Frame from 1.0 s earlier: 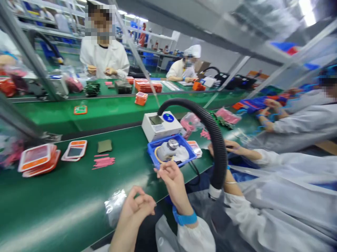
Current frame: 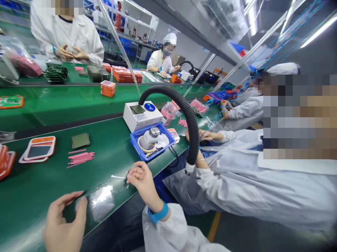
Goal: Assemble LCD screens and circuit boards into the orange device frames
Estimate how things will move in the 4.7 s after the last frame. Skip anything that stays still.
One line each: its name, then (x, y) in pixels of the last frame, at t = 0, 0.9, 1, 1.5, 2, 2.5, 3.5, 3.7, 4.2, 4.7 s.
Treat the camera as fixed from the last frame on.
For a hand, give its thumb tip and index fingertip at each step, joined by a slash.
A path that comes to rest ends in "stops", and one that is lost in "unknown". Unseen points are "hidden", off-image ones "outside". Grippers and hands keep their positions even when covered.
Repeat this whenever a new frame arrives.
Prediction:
dark green LCD screen: (81, 141) (81, 141) (81, 141) (81, 141) (81, 141) (78, 149) (43, 174) (34, 178) (43, 190) (46, 189)
clear protective film: (121, 182) (102, 207) (100, 208) (100, 208) hidden hidden hidden hidden hidden hidden
left hand: (86, 198)/(75, 196) (71, 207)/(67, 198) (72, 207)/(68, 198) (92, 206)/(91, 190) (112, 226)/(110, 197) (64, 204)/(80, 189) (44, 185)/(61, 149) (24, 186)/(64, 156) (16, 179)/(75, 170) (11, 200)/(72, 170)
right hand: (127, 175)/(134, 166) (110, 199)/(119, 190) (109, 200)/(117, 193) (110, 202)/(108, 207) (102, 190)/(99, 196) (78, 155)/(69, 152) (50, 186)/(45, 184) (44, 194)/(40, 190) (47, 203)/(39, 158) (48, 200)/(57, 163)

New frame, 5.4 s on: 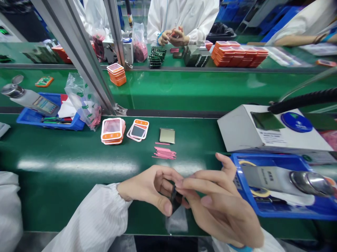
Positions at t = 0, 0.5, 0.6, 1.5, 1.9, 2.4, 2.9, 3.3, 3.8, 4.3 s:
dark green LCD screen: (175, 198) (177, 193) (177, 193) (177, 196) (171, 198) (166, 198) (163, 197) (164, 201) (166, 198) (165, 181)
clear protective film: hidden hidden hidden hidden (177, 196) (182, 206) (194, 200) (204, 194) (208, 189) (207, 161)
left hand: (170, 215)/(186, 189) (173, 213)/(186, 187) (173, 214)/(185, 187) (177, 213)/(180, 190) (164, 205)/(188, 198) (150, 200)/(187, 192) (143, 200)/(183, 192) (143, 206)/(183, 188) (142, 204)/(188, 189) (151, 186)/(178, 168)
right hand: (186, 180)/(193, 206) (183, 182)/(185, 203) (183, 181)/(185, 202) (186, 182)/(189, 196) (190, 189)/(202, 207) (200, 194)/(224, 200) (200, 182)/(219, 174) (205, 179)/(222, 172) (209, 173)/(223, 167) (208, 149)/(221, 139)

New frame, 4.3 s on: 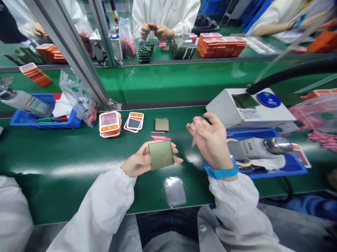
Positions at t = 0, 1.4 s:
dark green LCD screen: (161, 155) (167, 164)
clear protective film: (196, 138) (176, 190)
left hand: (150, 159)/(171, 145) (155, 167)/(180, 155)
right hand: (195, 126)/(206, 118) (185, 185)/(192, 186)

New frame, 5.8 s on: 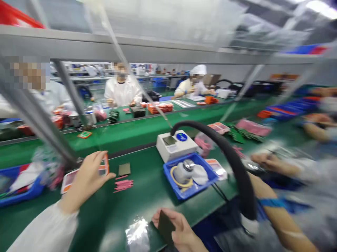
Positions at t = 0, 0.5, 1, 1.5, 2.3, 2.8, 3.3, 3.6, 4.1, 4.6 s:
dark green LCD screen: (166, 228) (242, 247) outside outside outside outside outside outside (146, 228) (136, 229)
orange device frame: (101, 167) (133, 196) (166, 227) outside outside outside outside outside outside outside
right hand: (177, 238)/(163, 212) (261, 247)/(230, 235) (267, 251)/(240, 241) (265, 250)/(242, 239) outside unknown

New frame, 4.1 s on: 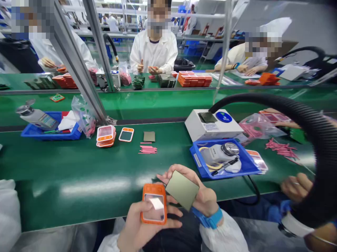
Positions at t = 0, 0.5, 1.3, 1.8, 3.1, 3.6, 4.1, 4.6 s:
dark green LCD screen: (182, 190) (168, 187) (177, 185) (162, 181) (155, 187) (157, 191) (158, 193) (148, 191)
orange device frame: (154, 204) (154, 214) (156, 195) (157, 186) (157, 187) (158, 190) (159, 190) (149, 188)
left hand: (153, 202)/(169, 197) (150, 188)/(180, 210) (148, 175)/(159, 178) (149, 169)/(161, 170) (144, 169)/(158, 169) (148, 170)/(164, 173) (147, 169)/(163, 172) (139, 170)/(154, 171)
right hand: (204, 199)/(173, 170) (185, 190)/(159, 171) (197, 190)/(167, 168) (153, 185)/(165, 159) (157, 193)/(155, 173) (160, 200)/(153, 176) (161, 204)/(154, 181) (152, 210)/(146, 192)

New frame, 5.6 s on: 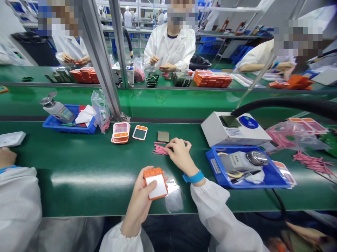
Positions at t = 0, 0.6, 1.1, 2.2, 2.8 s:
dark green LCD screen: (156, 186) (161, 200) (170, 211) (174, 213) (186, 245)
orange device frame: (156, 183) (161, 196) (169, 207) (173, 209) (184, 239)
pink connector strip: (162, 148) (165, 186) (167, 195) (168, 197) (183, 221)
left hand: (158, 178)/(152, 168) (163, 190)/(158, 176) (172, 202)/(168, 186) (176, 203)/(171, 188) (183, 216)/(178, 205)
right hand: (167, 146)/(165, 151) (175, 181)/(174, 188) (188, 193)/(177, 196) (186, 201)/(177, 199) (216, 246)/(202, 228)

